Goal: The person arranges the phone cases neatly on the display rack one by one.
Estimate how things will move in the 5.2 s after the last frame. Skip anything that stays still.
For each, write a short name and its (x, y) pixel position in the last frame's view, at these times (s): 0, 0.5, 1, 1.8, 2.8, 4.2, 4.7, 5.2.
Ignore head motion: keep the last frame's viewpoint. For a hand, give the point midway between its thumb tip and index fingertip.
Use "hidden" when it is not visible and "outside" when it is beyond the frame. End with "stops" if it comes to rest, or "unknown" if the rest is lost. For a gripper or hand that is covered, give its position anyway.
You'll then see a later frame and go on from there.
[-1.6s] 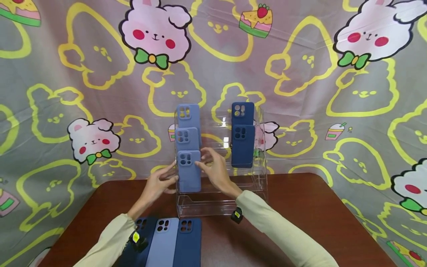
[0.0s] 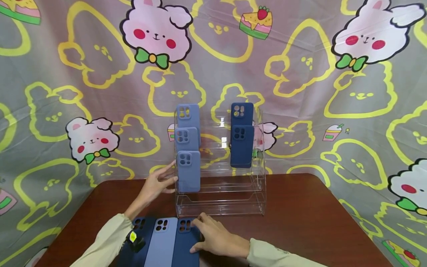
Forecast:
dark blue phone case: (186, 243) (189, 245) (194, 247) (203, 237) (243, 161) (244, 169) stops
right hand: (188, 239) (193, 236) (199, 236) (207, 216) (252, 147) (254, 156) (253, 159) (232, 176)

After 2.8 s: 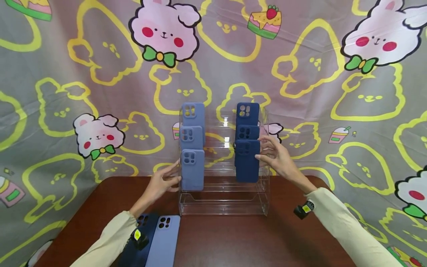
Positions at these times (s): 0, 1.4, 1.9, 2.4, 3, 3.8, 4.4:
light blue phone case: (163, 241) (163, 241) (163, 241) (163, 241) (163, 241) (162, 241) (179, 254)
right hand: (257, 148) (259, 157) (258, 159) (237, 176) (195, 225) (164, 245) (177, 256)

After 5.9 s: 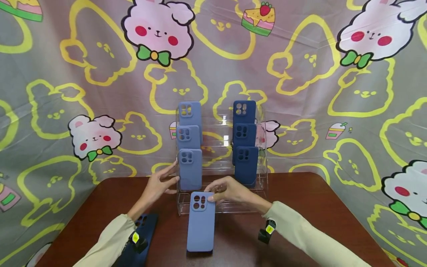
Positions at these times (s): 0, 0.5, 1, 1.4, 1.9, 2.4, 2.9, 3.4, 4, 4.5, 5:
light blue phone case: (202, 222) (204, 187) (200, 174) (197, 183) (191, 191) stops
dark blue phone case: (137, 241) (137, 241) (137, 241) (137, 241) (137, 241) (137, 241) (137, 241) (137, 241) (137, 241) (135, 243) (138, 250)
right hand: (207, 198) (209, 167) (207, 156) (202, 166) (198, 175) (198, 177) (199, 180) (183, 224) (151, 248) (141, 234) (146, 245)

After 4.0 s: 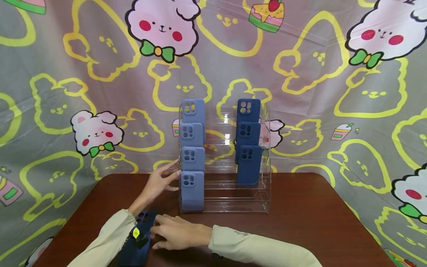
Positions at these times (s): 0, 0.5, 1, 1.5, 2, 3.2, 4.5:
dark blue phone case: (139, 238) (136, 241) (139, 248) (154, 250) (198, 235) (249, 181) (252, 189)
right hand: (152, 246) (142, 231) (147, 243) (163, 237) (199, 210) (258, 168) (261, 170)

